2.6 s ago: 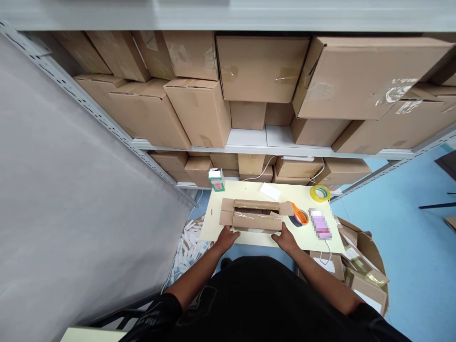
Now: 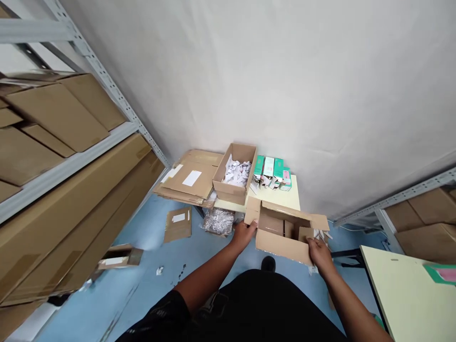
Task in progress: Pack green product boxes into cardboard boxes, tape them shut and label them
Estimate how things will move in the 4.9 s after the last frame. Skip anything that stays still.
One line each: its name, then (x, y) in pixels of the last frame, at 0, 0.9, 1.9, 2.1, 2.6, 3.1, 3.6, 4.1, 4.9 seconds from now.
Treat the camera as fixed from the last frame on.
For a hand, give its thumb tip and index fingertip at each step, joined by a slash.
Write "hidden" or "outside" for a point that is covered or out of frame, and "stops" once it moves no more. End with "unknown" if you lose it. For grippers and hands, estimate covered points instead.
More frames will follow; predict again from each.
small cardboard shipping box: (284, 231) (281, 200) (276, 196) (277, 197) (280, 208) (305, 221) (336, 224) (384, 253) outside
bunch of white packing paper: hidden (234, 171) (243, 162) (248, 162) (285, 212) (297, 223) (325, 232) (356, 255) (417, 301)
small white paper scrap: hidden hidden hidden hidden hidden (285, 202) (295, 201) (357, 234) hidden
left hand: (257, 219)/(257, 219) (239, 172)/(237, 167) (234, 155)/(237, 155) (243, 164)/(246, 165) (279, 201)/(283, 200) (290, 203)/(293, 202) (297, 202)/(299, 204) (358, 236)/(362, 239) outside
right hand: (308, 236)/(303, 240) (300, 204)/(297, 212) (295, 207)/(292, 215) (298, 206)/(294, 214) (302, 216)/(298, 223) (327, 235)/(320, 242) (355, 254)/(343, 257) unknown

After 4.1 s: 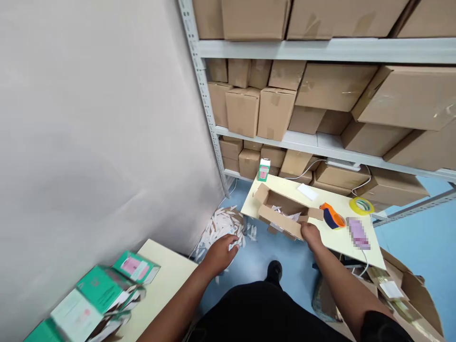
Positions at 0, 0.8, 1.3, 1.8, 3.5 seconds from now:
small cardboard shipping box: (253, 228) (286, 188) (286, 188) (286, 188) (280, 195)
green and white product box: (264, 170) (264, 170) (266, 162) (283, 187) (280, 193)
bunch of white packing paper: (253, 230) (281, 203) stops
left hand: (236, 246)/(240, 241) (273, 162)/(265, 154) (266, 155)/(263, 150) unknown

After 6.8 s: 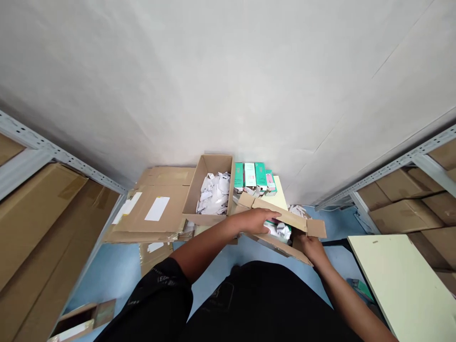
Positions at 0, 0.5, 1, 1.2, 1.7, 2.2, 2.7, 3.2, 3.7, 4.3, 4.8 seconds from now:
small cardboard shipping box: (279, 230) (281, 231) (289, 236) (308, 242) (397, 290) outside (455, 300) (455, 297) outside outside outside
green and white product box: (276, 228) (275, 229) (280, 232) (298, 237) (378, 281) (434, 304) (432, 291) stops
crumpled white paper wad: (281, 230) (289, 247) (296, 253) (312, 261) (377, 299) (427, 317) (423, 302) stops
left hand: (269, 232)/(282, 216) (239, 202)/(239, 197) (253, 213)/(251, 202) (282, 220)/(277, 206) (376, 262)/(364, 261) (443, 286)/(422, 283) (437, 264)/(422, 262) (436, 257)/(433, 253) (439, 259)/(433, 250) (438, 269)/(444, 257) outside/(448, 262)
right hand: (300, 234)/(298, 244) (306, 240)/(303, 249) (314, 247)/(311, 256) (333, 259)/(327, 269) (421, 321)/(407, 328) outside outside outside outside outside outside

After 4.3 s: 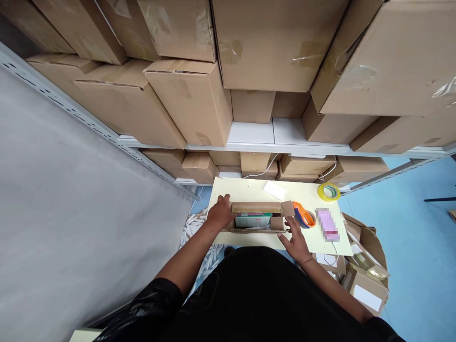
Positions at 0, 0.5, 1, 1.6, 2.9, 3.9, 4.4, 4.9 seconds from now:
orange and blue tape dispenser: (304, 216) (304, 216) (304, 216) (304, 216) (304, 216) (280, 209) (260, 217) (257, 217)
left hand: (236, 215)/(230, 198) (243, 197)/(234, 199) (229, 209)/(229, 211) (230, 210)/(233, 211) (242, 220)/(245, 217) (247, 218)/(252, 218) (243, 209)/(245, 211) (220, 219)/(224, 219)
right hand: (280, 233)/(285, 216) (277, 232)/(280, 216) (276, 227)/(276, 209) (280, 238)/(271, 217) (276, 222)/(278, 212) (284, 216)/(283, 216) (261, 221)/(267, 223) (260, 219)/(264, 218)

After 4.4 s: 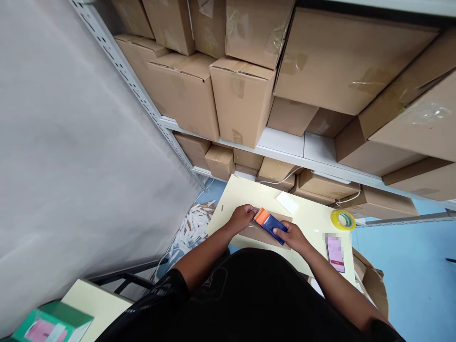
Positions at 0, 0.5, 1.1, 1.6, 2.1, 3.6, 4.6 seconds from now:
small cardboard shipping box: (264, 231) (264, 231) (267, 230) (268, 227) (272, 226) (265, 224) (261, 217)
orange and blue tape dispenser: (270, 224) (267, 224) (266, 223) (309, 234) (303, 238) stops
left hand: (255, 212)/(257, 215) (229, 215)/(232, 217) (245, 226)/(247, 210) (252, 233)/(250, 212) (253, 231)/(252, 211) (248, 215)/(244, 209) (240, 227)/(242, 210)
right hand: (272, 229)/(276, 233) (270, 226)/(274, 227) (269, 226)/(273, 228) (309, 235)/(317, 239) (303, 240)/(311, 240) (297, 241)/(294, 236) (277, 238)/(277, 230)

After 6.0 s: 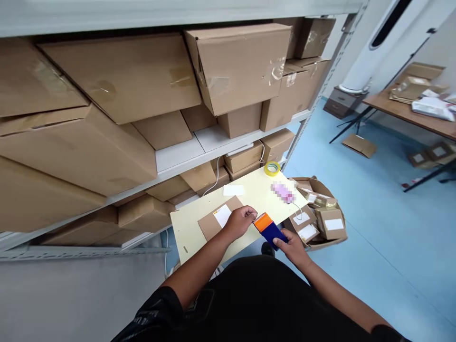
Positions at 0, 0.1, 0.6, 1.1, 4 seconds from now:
small cardboard shipping box: (220, 220) (220, 220) (220, 220) (220, 220) (237, 224)
orange and blue tape dispenser: (270, 231) (270, 237) (293, 240) (295, 235) hidden
left hand: (256, 213)/(257, 216) (256, 219)/(256, 222) (286, 219)/(281, 224) (276, 195)/(273, 198) (244, 249)/(232, 230)
right hand: (274, 238)/(276, 241) (273, 242)/(277, 249) (296, 245)/(299, 252) (299, 229)/(295, 240) unknown

